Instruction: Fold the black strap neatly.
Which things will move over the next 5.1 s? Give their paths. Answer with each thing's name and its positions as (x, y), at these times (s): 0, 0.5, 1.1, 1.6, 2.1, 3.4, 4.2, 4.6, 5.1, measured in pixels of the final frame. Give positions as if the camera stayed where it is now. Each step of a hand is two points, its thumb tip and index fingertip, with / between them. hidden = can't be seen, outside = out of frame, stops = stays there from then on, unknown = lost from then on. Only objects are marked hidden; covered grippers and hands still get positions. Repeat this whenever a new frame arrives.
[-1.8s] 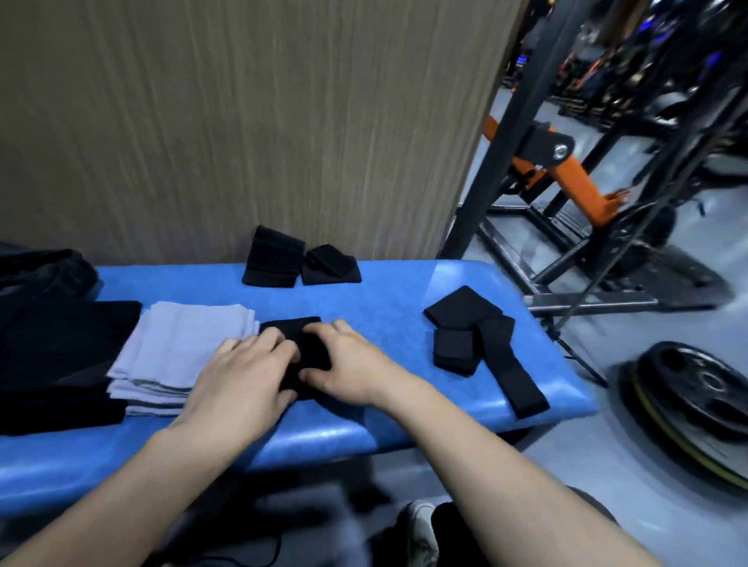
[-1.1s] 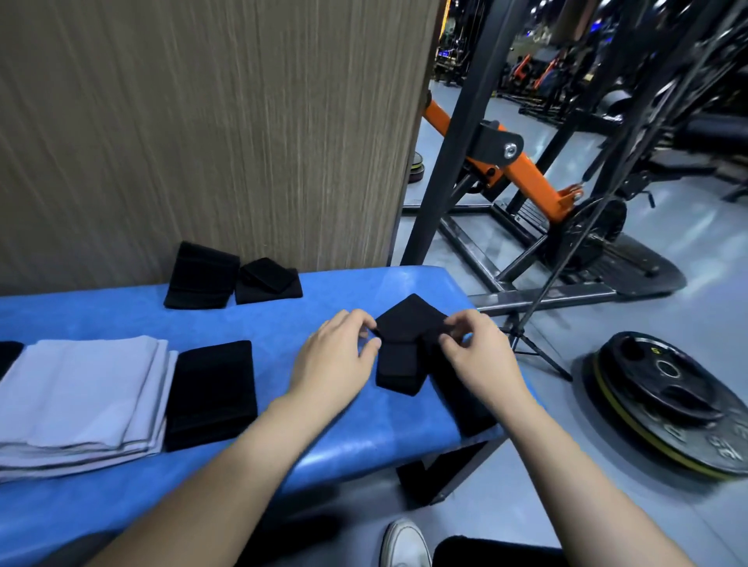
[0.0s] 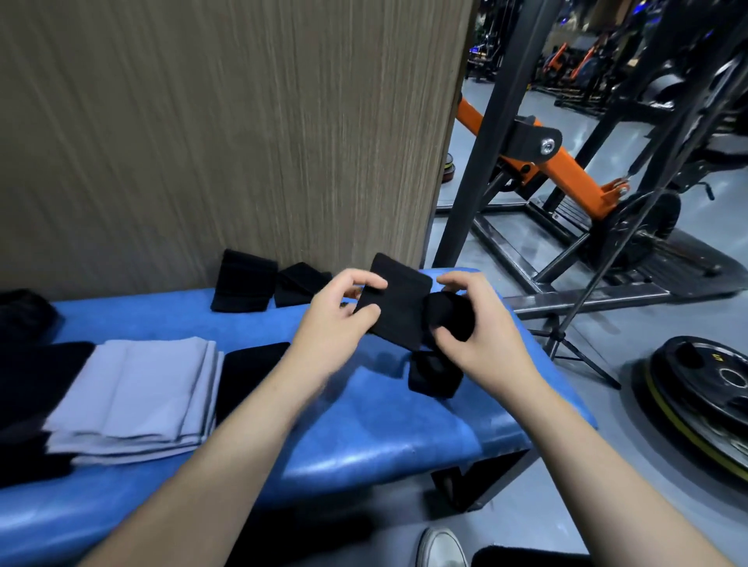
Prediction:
black wrist strap: (403, 304) (355, 397) (375, 394) (390, 403) (388, 400) (393, 400) (278, 361) (255, 368) (264, 377)
left hand: (373, 311)/(387, 287) (327, 390)/(339, 371) (369, 394)/(379, 349) (394, 399)/(377, 366) (376, 394)/(364, 352) (388, 403)/(381, 367) (266, 352)/(261, 324) (237, 361)/(240, 339) (239, 370)/(257, 344)
right hand: (440, 329)/(436, 285) (394, 433)/(384, 375) (392, 443)/(402, 388) (414, 457)/(426, 399) (419, 428)/(431, 386) (409, 408)/(407, 375) (295, 373)/(295, 339) (261, 369)/(266, 341) (271, 368)/(275, 342)

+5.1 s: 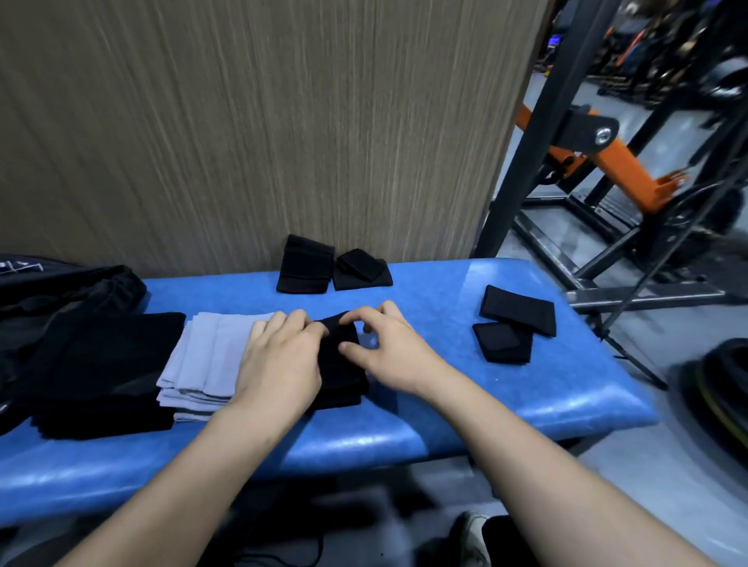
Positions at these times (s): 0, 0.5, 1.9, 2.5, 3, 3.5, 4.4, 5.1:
black wrist strap: (513, 321) (506, 311) (488, 330) (483, 336) (495, 349) (517, 358) (482, 366) (449, 365)
left hand: (311, 345)/(325, 322) (433, 334)/(441, 327) (439, 376)/(461, 364) (456, 372)/(452, 370) (421, 327)/(422, 314) (436, 359)/(436, 336) (427, 356)/(436, 335) (432, 332)/(435, 332)
right hand: (340, 344)/(342, 321) (484, 332)/(491, 317) (516, 324)/(523, 332) (513, 319)/(523, 326) (520, 324)/(533, 320) (561, 337)/(562, 308) (486, 369)/(512, 341) (436, 363)/(438, 333)

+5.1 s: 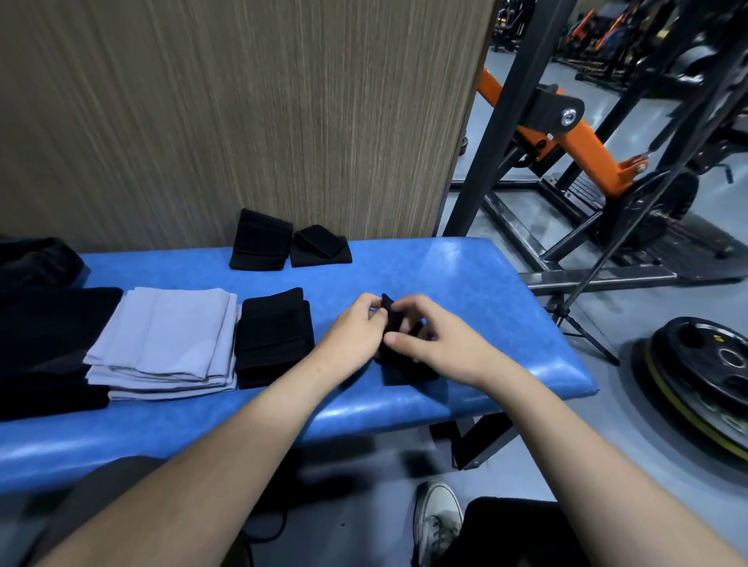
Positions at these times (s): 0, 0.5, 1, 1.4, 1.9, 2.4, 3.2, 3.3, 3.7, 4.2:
black wrist strap: (397, 339) (397, 325) (283, 309) (261, 319) (264, 324) (270, 321) stops
black wrist strap: (320, 246) (320, 246) (320, 246) (320, 246) (320, 246) (324, 245) (389, 296) (403, 303) (435, 329) (448, 321)
left hand: (385, 308)/(390, 308) (383, 307)/(390, 275) (270, 289)/(273, 274) (247, 301)/(250, 282) (260, 301)/(259, 283) (303, 253)/(300, 240) (368, 284)/(364, 275) (386, 299)/(382, 283) (421, 318)/(406, 316) (437, 338)/(416, 304)
right hand: (386, 338)/(391, 308) (418, 315)/(424, 284) (312, 299)/(318, 280) (291, 308)/(291, 295) (307, 288)/(309, 285) (336, 267)/(344, 248) (389, 291)/(406, 279) (402, 309)/(421, 300) (449, 326)/(465, 319) (467, 285)/(477, 291)

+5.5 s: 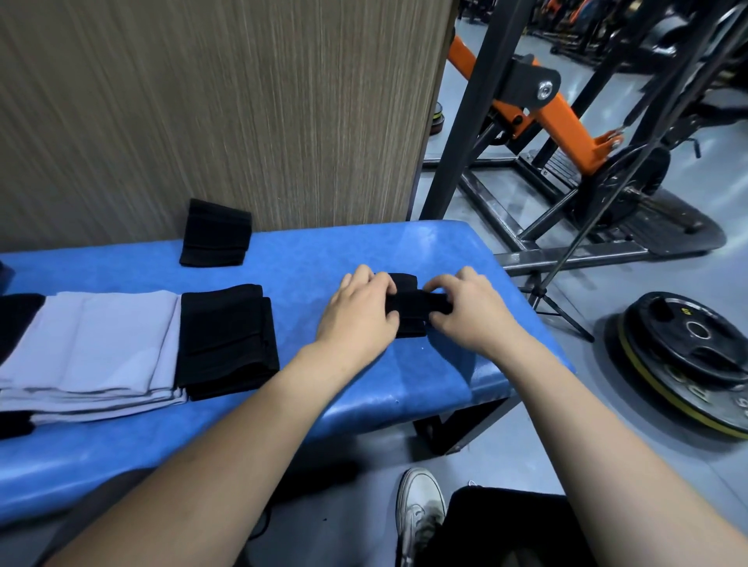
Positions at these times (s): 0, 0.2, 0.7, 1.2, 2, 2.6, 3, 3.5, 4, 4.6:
black wrist strap: (407, 305) (406, 306) (397, 288) (397, 296) (380, 311) (252, 301) (229, 323) (232, 327) (224, 328) (224, 328)
left hand: (392, 306)/(389, 288) (395, 312)/(392, 293) (388, 288)/(393, 282) (379, 288)/(371, 272) (377, 296)/(384, 273) (242, 272)/(226, 235) (217, 307)/(204, 279) (211, 300)/(212, 279) (183, 237)/(182, 222) (223, 244)/(212, 247)
right hand: (435, 311)/(428, 288) (426, 322)/(419, 286) (402, 295)/(406, 262) (388, 310)/(390, 267) (390, 304)/(393, 274) (265, 286)/(267, 271) (232, 305)/(237, 288) (232, 293)/(237, 292) (250, 240)/(243, 251) (243, 240)/(231, 245)

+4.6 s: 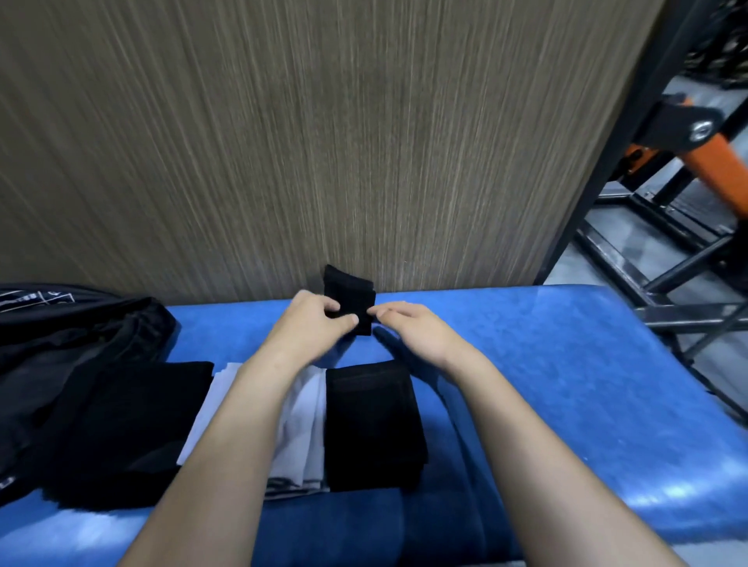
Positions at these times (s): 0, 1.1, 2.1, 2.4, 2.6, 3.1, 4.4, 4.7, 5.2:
black wrist strap: (349, 299) (531, 354) (572, 416) (566, 414) (572, 417) (583, 423) (601, 430) (597, 427) (597, 459)
left hand: (359, 315)/(345, 313) (492, 338)/(527, 324) (580, 413)/(556, 402) (570, 409)/(539, 388) (564, 405)/(549, 407) (562, 406)/(545, 408) (564, 416)/(547, 399) (537, 389)/(544, 390) (549, 400)/(545, 395)
right hand: (378, 310)/(363, 313) (532, 361)/(520, 338) (596, 449)/(592, 402) (593, 449)/(588, 402) (591, 454)/(587, 406) (587, 453)/(583, 405) (587, 459)/(580, 402) (560, 433)/(572, 380) (569, 438)/(564, 404)

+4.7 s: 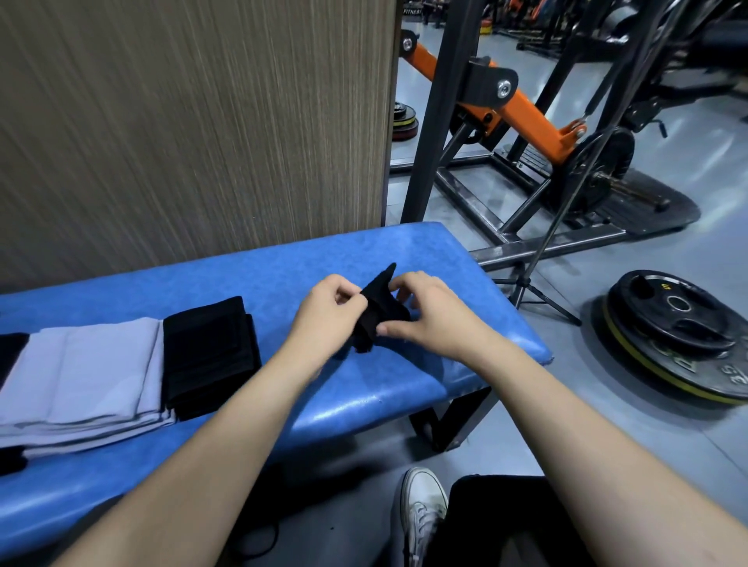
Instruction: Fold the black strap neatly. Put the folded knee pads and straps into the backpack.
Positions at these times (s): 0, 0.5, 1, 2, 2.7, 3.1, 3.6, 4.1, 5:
black wrist strap: (379, 309) (385, 334) (364, 318) (69, 360) (110, 370) outside stops
stack of folded black knee pads: (9, 351) (9, 351) (9, 351) (9, 351) (9, 351) (9, 351) (9, 351) outside outside
left hand: (357, 299)/(362, 299) (372, 308)/(370, 306) (375, 300)/(384, 281) (145, 312)/(163, 293) (174, 337)/(178, 309) (108, 337)/(122, 319) outside outside outside
right hand: (377, 330)/(389, 289) (389, 334)/(389, 311) (393, 296)/(403, 271) (209, 303)/(205, 283) (214, 326)/(220, 308) (189, 309)/(208, 286) outside outside outside

